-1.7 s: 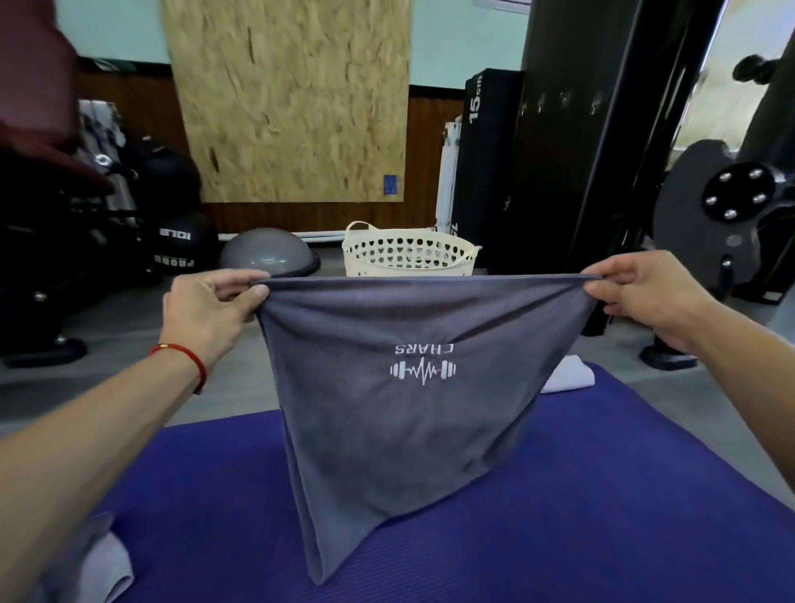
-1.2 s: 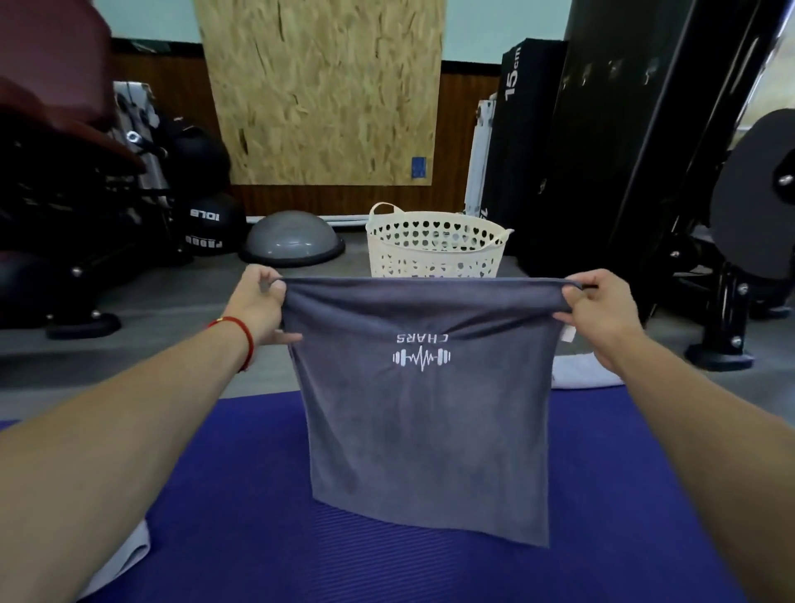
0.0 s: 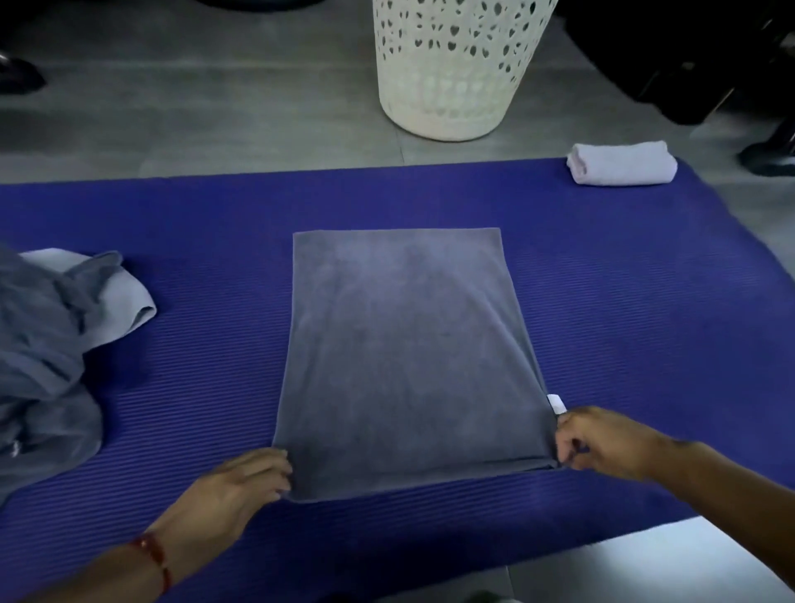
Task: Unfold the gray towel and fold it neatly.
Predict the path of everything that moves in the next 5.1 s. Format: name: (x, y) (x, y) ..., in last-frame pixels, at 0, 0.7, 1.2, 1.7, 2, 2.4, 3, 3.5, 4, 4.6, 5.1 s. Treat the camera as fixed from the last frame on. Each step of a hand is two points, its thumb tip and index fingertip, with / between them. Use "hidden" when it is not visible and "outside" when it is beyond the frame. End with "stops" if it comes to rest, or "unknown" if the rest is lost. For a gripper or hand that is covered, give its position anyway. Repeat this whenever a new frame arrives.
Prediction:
gray towel with white logo: (410, 363) (414, 384) (416, 384) (415, 373) (411, 374) (407, 365) (407, 366) (409, 346) (413, 384) (417, 375) (413, 368)
left hand: (276, 490)/(289, 498) (300, 254)/(286, 251) (287, 251)/(288, 248) (345, 305)/(335, 276) (350, 316)/(341, 285) (368, 498)/(376, 446) (345, 515)/(389, 484) (280, 408)/(278, 414) (283, 421)/(300, 433) (286, 326)/(289, 330) (286, 318)/(285, 320)
right hand: (580, 468)/(574, 468) (501, 278)/(513, 246) (493, 242)/(498, 238) (456, 318)/(461, 285) (477, 366)/(490, 329) (528, 455)/(531, 410) (558, 480)/(541, 458) (558, 382)/(557, 389) (562, 409)/(563, 415) (527, 308)/(533, 316) (516, 295)/(526, 306)

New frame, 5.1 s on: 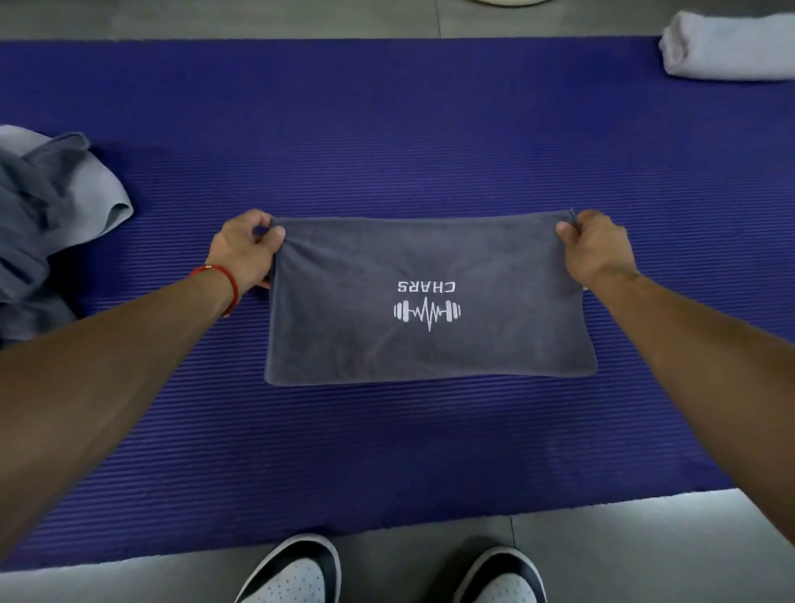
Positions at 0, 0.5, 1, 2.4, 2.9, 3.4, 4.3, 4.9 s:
gray towel with white logo: (429, 298) (427, 299) (441, 290) (352, 301) (354, 296) (353, 297) (443, 342) (445, 355)
left hand: (282, 229)/(282, 232) (372, 348)/(374, 299) (450, 372)/(452, 297) (284, 284)/(283, 292) (367, 344)/(375, 297) (422, 374)/(420, 338) (385, 407)/(398, 398) (374, 345)/(363, 344)
right hand: (565, 220)/(575, 235) (527, 304)/(547, 264) (547, 289)/(565, 303) (421, 358)/(396, 318) (395, 263)/(377, 231) (401, 234)/(402, 221) (520, 432)/(490, 359) (510, 340)/(510, 341)

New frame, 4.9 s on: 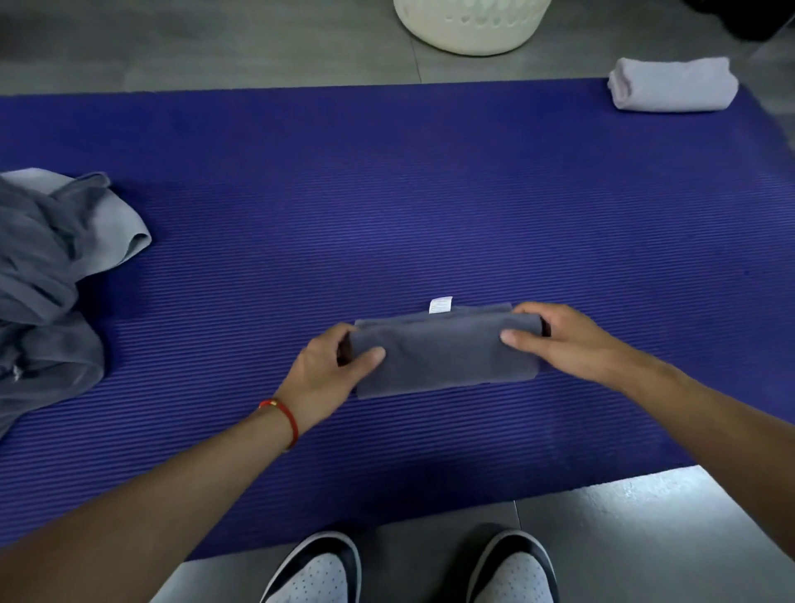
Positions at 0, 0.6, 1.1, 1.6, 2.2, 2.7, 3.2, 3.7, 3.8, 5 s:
gray towel with white logo: (445, 352) (421, 340) (439, 343) (523, 240) outside outside (716, 28) (693, 45) (673, 50) (676, 58)
left hand: (381, 347)/(370, 346) (376, 320)/(352, 315) (385, 329)/(371, 334) (443, 222)/(424, 228) outside (710, 8)/(696, 17) (655, 39)/(646, 47) (627, 71)/(613, 68) (626, 69)/(614, 68) (469, 196)/(455, 140)
right hand: (501, 335)/(501, 337) (460, 326)/(457, 293) (480, 321)/(509, 337) (562, 215)/(552, 211) outside outside (760, 23)/(751, 35) (738, 28)/(753, 20) (693, 29)/(706, 30) (464, 253)/(483, 178)

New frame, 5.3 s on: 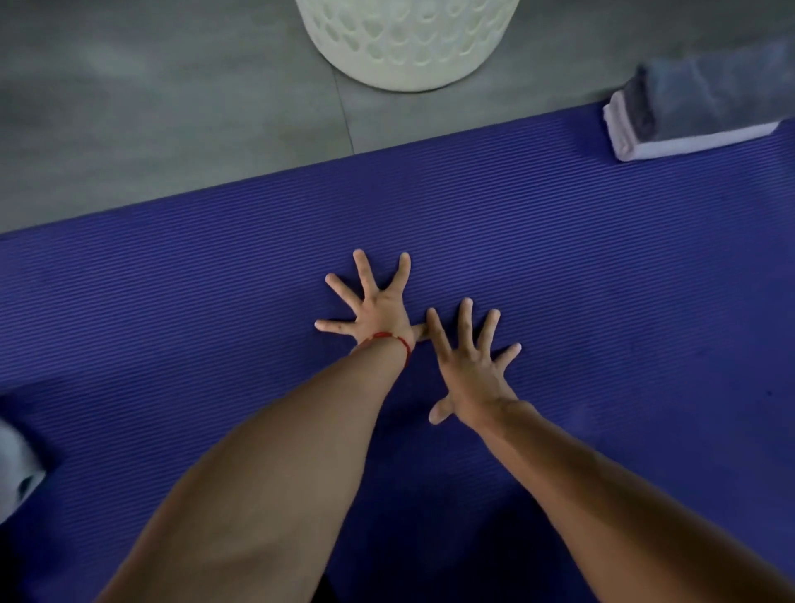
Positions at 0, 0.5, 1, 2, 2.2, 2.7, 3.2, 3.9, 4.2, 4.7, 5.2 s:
gray towel with logo and end flap: hidden hidden outside outside outside outside (246, 579) outside (301, 579) (296, 566) (214, 575)
left hand: (433, 327)/(405, 252) (386, 381)/(391, 341) outside/(51, 587) outside outside/(259, 590) outside (93, 586)/(93, 570) (210, 590)/(201, 552) (256, 461)/(243, 417) (208, 455)/(202, 453) outside
right hand: (429, 416)/(436, 309) (434, 416)/(431, 330) (252, 568)/(217, 532) (352, 595)/(328, 575) outside/(338, 586) outside/(257, 575) outside/(313, 598) (373, 582)/(356, 559) outside/(351, 594) (402, 578)/(419, 533) (396, 477)/(377, 445)

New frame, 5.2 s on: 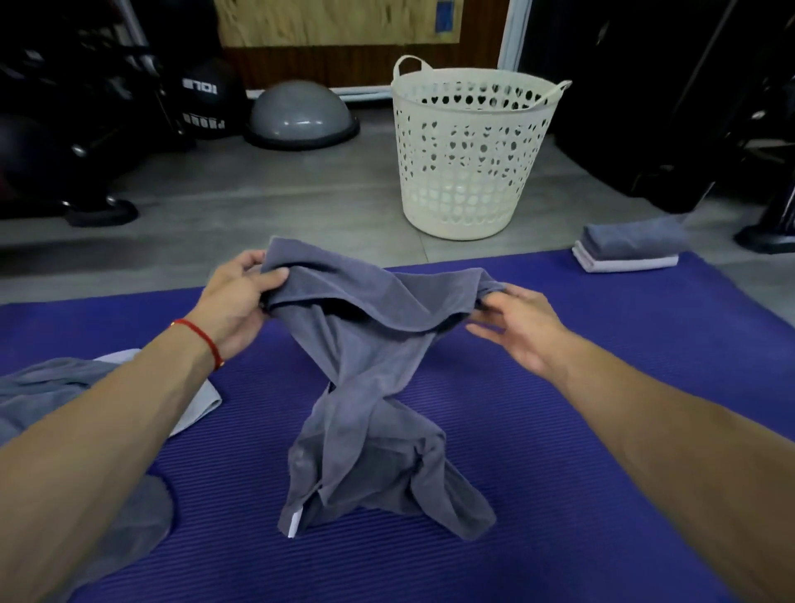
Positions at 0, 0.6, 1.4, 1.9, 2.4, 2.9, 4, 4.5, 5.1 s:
gray towel with logo and end flap: (373, 379) (372, 332) outside (532, 346) (616, 382) (640, 377) (566, 425) (527, 427) (472, 452)
left hand: (286, 272)/(283, 264) (201, 176)/(220, 178) outside (465, 229)/(466, 226) (662, 279)/(660, 273) (647, 355)/(652, 339) (372, 570)/(376, 566) (407, 591)/(376, 549) (346, 592)/(348, 573)
right hand: (480, 300)/(470, 291) (527, 200)/(524, 189) outside (782, 386)/(760, 398) outside (755, 443)/(752, 415) (481, 561)/(486, 556) (378, 437)/(366, 409) (340, 352)/(339, 351)

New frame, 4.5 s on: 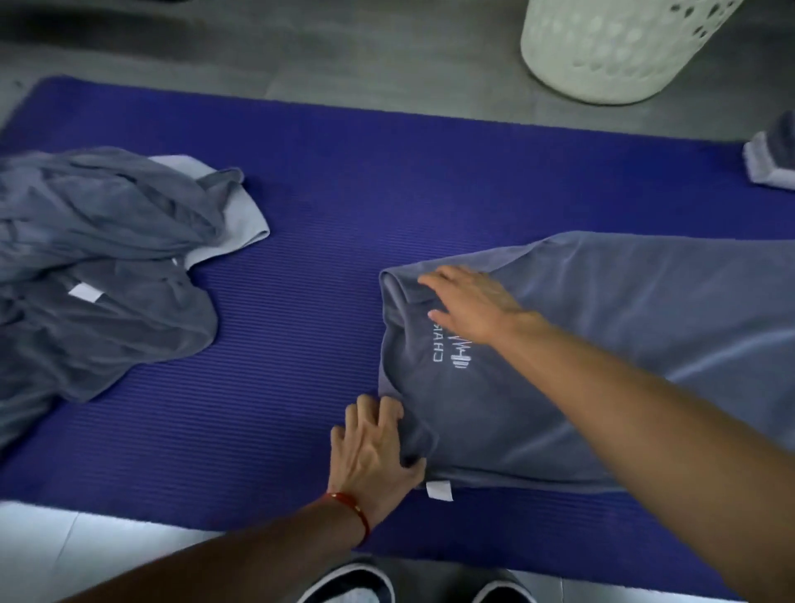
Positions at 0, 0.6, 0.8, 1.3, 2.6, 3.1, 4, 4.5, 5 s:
gray towel with logo and end flap: (609, 348) (532, 355) (496, 339) (509, 338) (567, 331) (559, 341) (620, 347) (656, 345) (611, 320)
left hand: (425, 457)/(402, 414) (367, 441)/(371, 426) (330, 411)/(322, 393) (290, 407)/(290, 379) (422, 429)/(430, 434) (428, 449)/(437, 448) (683, 374)/(705, 347) (678, 375)/(698, 343) (664, 375)/(674, 332)
right hand: (428, 311)/(421, 279) (405, 207)/(404, 206) (390, 178)/(386, 175) (395, 294)/(375, 267) (627, 451)/(616, 439) (614, 485)/(615, 477) outside outside (788, 254)/outside

